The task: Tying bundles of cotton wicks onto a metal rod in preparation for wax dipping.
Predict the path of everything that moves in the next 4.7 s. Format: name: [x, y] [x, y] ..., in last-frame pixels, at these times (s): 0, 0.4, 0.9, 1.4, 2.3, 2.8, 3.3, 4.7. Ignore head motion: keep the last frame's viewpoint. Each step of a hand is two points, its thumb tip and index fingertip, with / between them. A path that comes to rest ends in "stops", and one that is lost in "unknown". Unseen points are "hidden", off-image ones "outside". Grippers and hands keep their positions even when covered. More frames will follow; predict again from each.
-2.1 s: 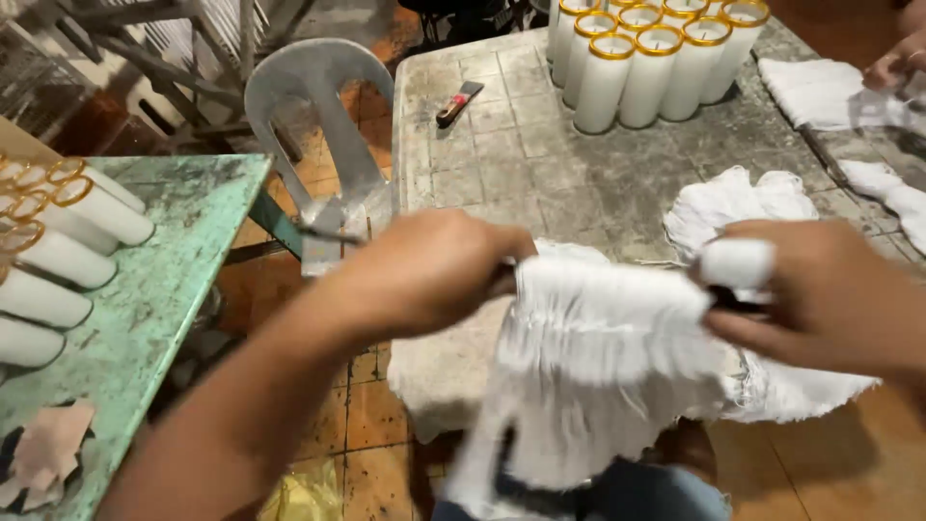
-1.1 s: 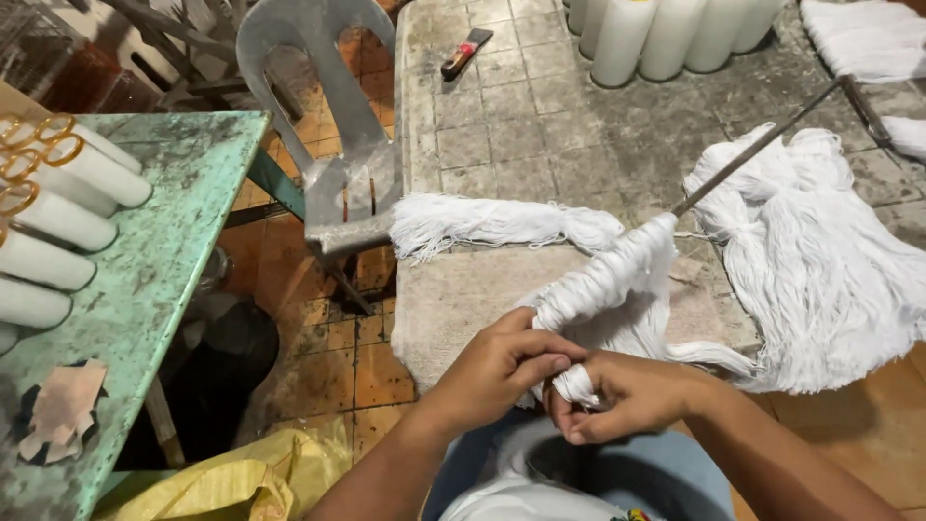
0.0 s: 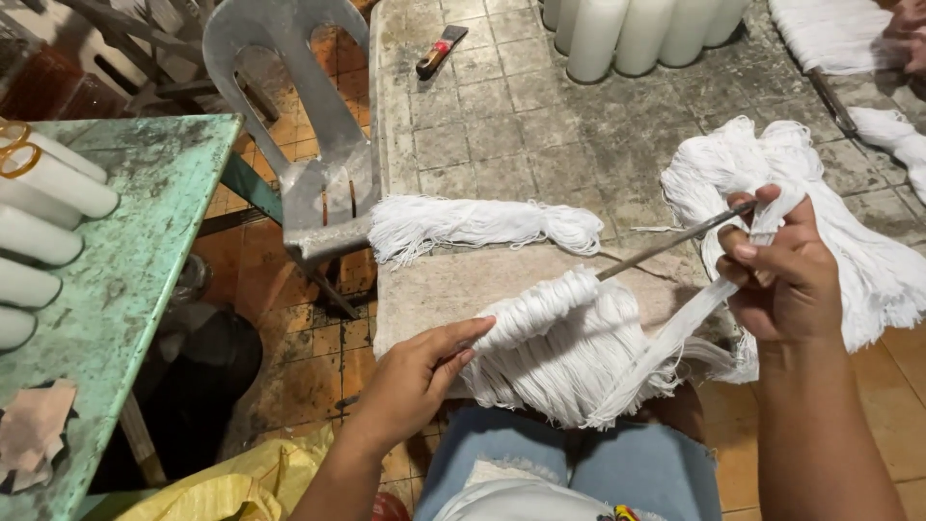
metal rod with white cotton wicks: [557, 333] [559, 337] [564, 338] [576, 325] [338, 41] [499, 119] stops
knotted bundle of white cotton wicks: [485, 226] [485, 226] [485, 226] [485, 226] [485, 226] [485, 226] [509, 218] [436, 279]
beige towel: [485, 287] [485, 287] [485, 287] [485, 287] [485, 287] [485, 287] [554, 320] [531, 310]
left hand: [467, 356]/[492, 322] [473, 356]/[496, 321] [480, 366]/[504, 331] [488, 349]/[509, 312] outside [504, 201]/[533, 193] [530, 215]/[526, 192] [430, 275]/[437, 252]
right hand: [739, 256]/[778, 210] [732, 264]/[766, 207] [704, 289]/[687, 253] [629, 316]/[634, 249] [716, 375]/[744, 301] [629, 410]/[626, 354] [598, 315]/[598, 281] [585, 282]/[610, 240]

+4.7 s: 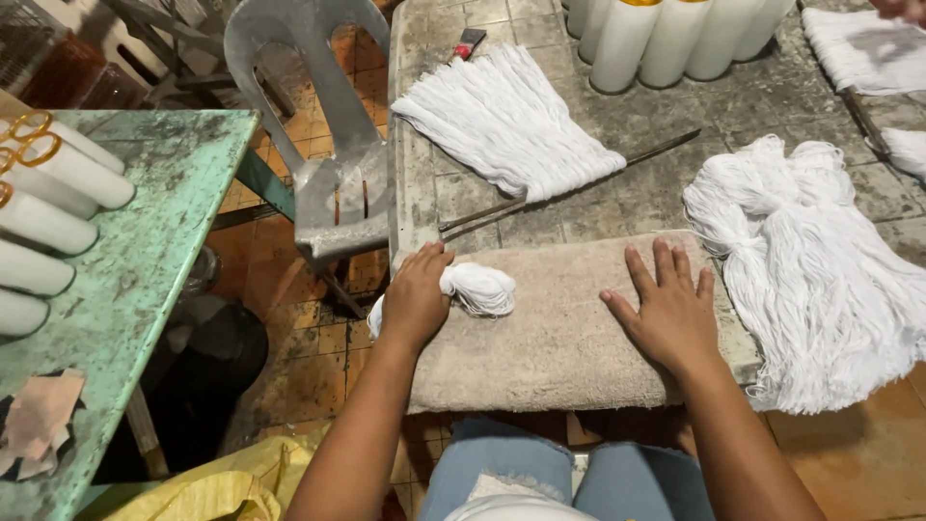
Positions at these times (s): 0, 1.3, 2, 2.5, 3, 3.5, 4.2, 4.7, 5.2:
metal rod with white cotton wicks: [514, 130] [514, 130] [514, 130] [513, 129] [455, 13] [405, 46] [400, 54] [470, 36] [518, 126]
knotted bundle of white cotton wicks: [451, 287] [376, 271] [710, 289] [768, 302] stops
left hand: [443, 280]/[451, 256] [351, 253]/[386, 243] [645, 275]/[635, 227] [524, 211]/[522, 187] outside outside outside [462, 81]/[471, 62] [538, 207]/[544, 205]
right hand: [601, 295]/[628, 252] [623, 294]/[654, 242] [791, 328]/[765, 261] [598, 273]/[616, 209] [588, 278]/[605, 231] stops

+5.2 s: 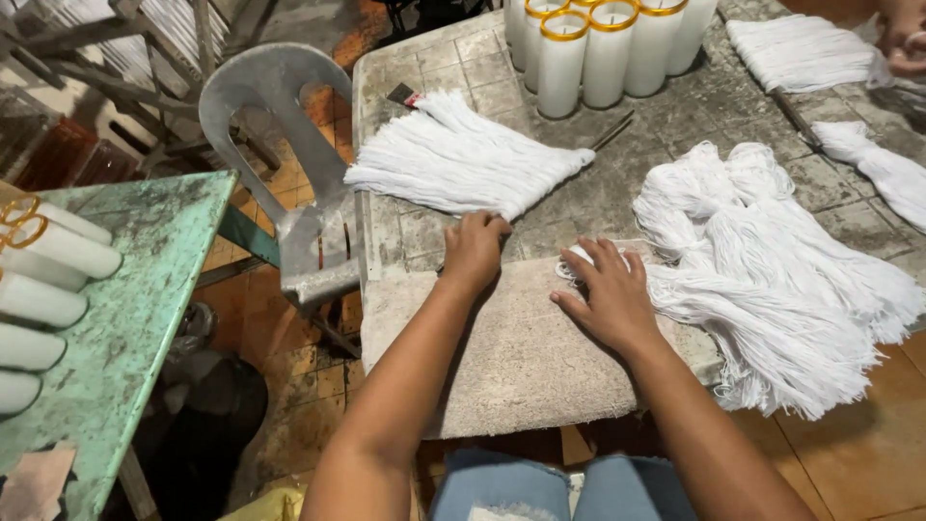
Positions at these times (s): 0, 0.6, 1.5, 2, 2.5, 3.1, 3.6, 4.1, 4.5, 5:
loose white wick strands: hidden hidden hidden hidden hidden [325, 300] [441, 339] [542, 316] [540, 312] [542, 323]
left hand: [500, 235]/[507, 232] [490, 285]/[493, 275] [490, 283]/[491, 274] [564, 321]/[559, 318] [550, 314]/[543, 321] [171, 318]/[177, 314] [526, 365]/[517, 364] [447, 325]/[450, 345] [421, 339]/[423, 342] [457, 355]/[459, 355]
right hand: [552, 298]/[561, 254] [556, 298]/[565, 253] [581, 319]/[580, 261] [576, 319]/[571, 272] [571, 317]/[574, 269] [616, 299]/[634, 235] [516, 380]/[512, 367] [684, 314]/[679, 316] [693, 313]/[685, 314] [698, 317]/[696, 320]

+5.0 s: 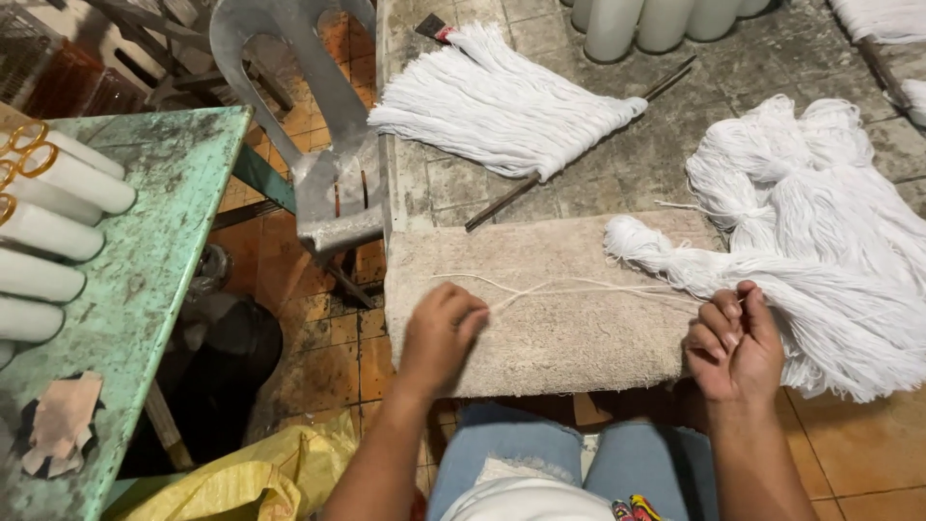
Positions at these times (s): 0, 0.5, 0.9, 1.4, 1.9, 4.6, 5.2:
loose white wick strands: [579, 287] [556, 294] [557, 292] [569, 284] [553, 306] [654, 320] [642, 303]
left hand: [486, 314]/[488, 314] [428, 272]/[429, 272] [425, 271]/[427, 271] [432, 276]/[425, 274] [546, 309]/[568, 300] [623, 269]/[612, 262] [361, 188]/[371, 198]
right hand: [751, 290]/[750, 293] [695, 297]/[703, 298] [694, 294]/[701, 297] [745, 295]/[752, 292] [574, 344]/[576, 343] [697, 255]/[724, 206] [663, 252]/[663, 232]

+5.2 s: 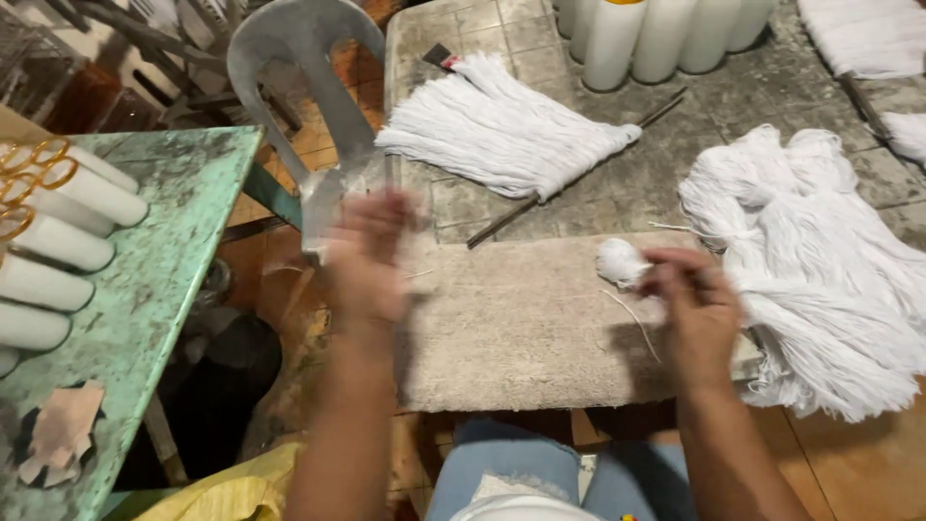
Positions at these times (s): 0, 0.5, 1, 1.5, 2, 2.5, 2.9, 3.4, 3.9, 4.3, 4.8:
loose white wick strands: [634, 318] [562, 291] [567, 292] [572, 293] [599, 300] [592, 301] [590, 308] [591, 315] [583, 317] [587, 314] [691, 318]
left hand: [369, 204]/[377, 213] [392, 258]/[389, 245] [433, 266]/[437, 259] [448, 267]/[451, 267] [456, 279]/[461, 277] [495, 276]/[505, 284] [591, 325]/[596, 308] [583, 338]/[582, 322] [578, 326]/[572, 318] [576, 322]/[575, 312] [599, 329]/[598, 329]
right hand: [654, 269]/[654, 251] [686, 291]/[682, 289] [713, 285]/[708, 283] [709, 285]/[707, 282] [760, 291]/[765, 296] [672, 304]/[691, 294] [592, 320]/[595, 307] [577, 331]/[567, 318] [591, 315]/[588, 311] [617, 307]/[608, 319] [762, 414]/[776, 410]

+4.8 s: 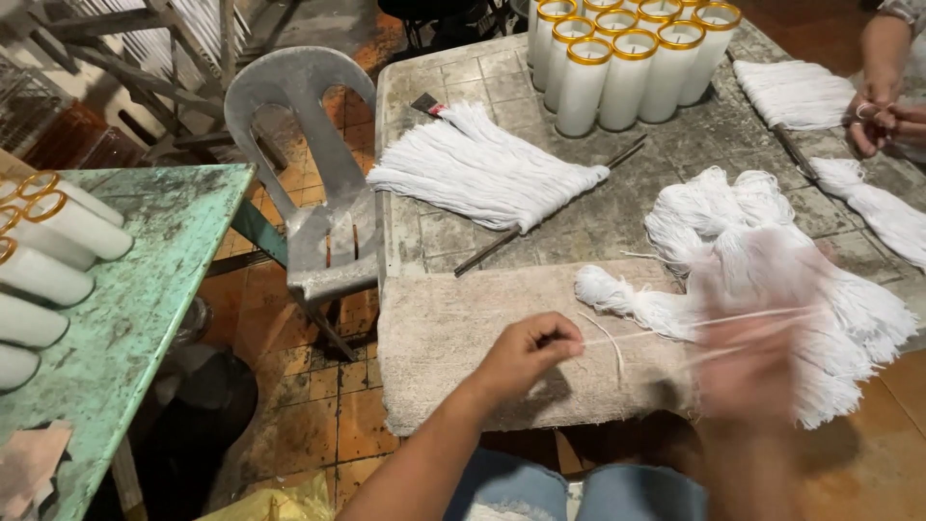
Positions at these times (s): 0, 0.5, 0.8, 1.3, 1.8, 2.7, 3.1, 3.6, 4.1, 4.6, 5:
knotted bundle of white cotton wicks: [687, 316] [741, 326] [731, 323] [734, 324] [736, 324] [729, 324] [737, 322] [729, 320] stops
loose white wick strands: [658, 333] [686, 279] [661, 292] [660, 297] [692, 355] [695, 359] [705, 363] [698, 355] [697, 362] [705, 369] [575, 360]
left hand: [578, 345]/[577, 346] [609, 322]/[597, 310] [556, 282]/[558, 278] [546, 294]/[543, 290] [573, 295]/[571, 290] [558, 315]/[557, 295] [591, 261]/[601, 228] [571, 288]/[568, 280] [562, 277]/[560, 274] [243, 223]/[254, 215] [538, 315]/[540, 316]
right hand: [726, 418]/[737, 414] [666, 280]/[685, 239] [647, 300]/[661, 256] [650, 301]/[654, 260] [605, 316]/[626, 274] [612, 326]/[635, 266] [629, 318]/[655, 316] [604, 325]/[614, 318] [618, 331]/[612, 318] [626, 315]/[631, 301] [539, 357]/[531, 332]

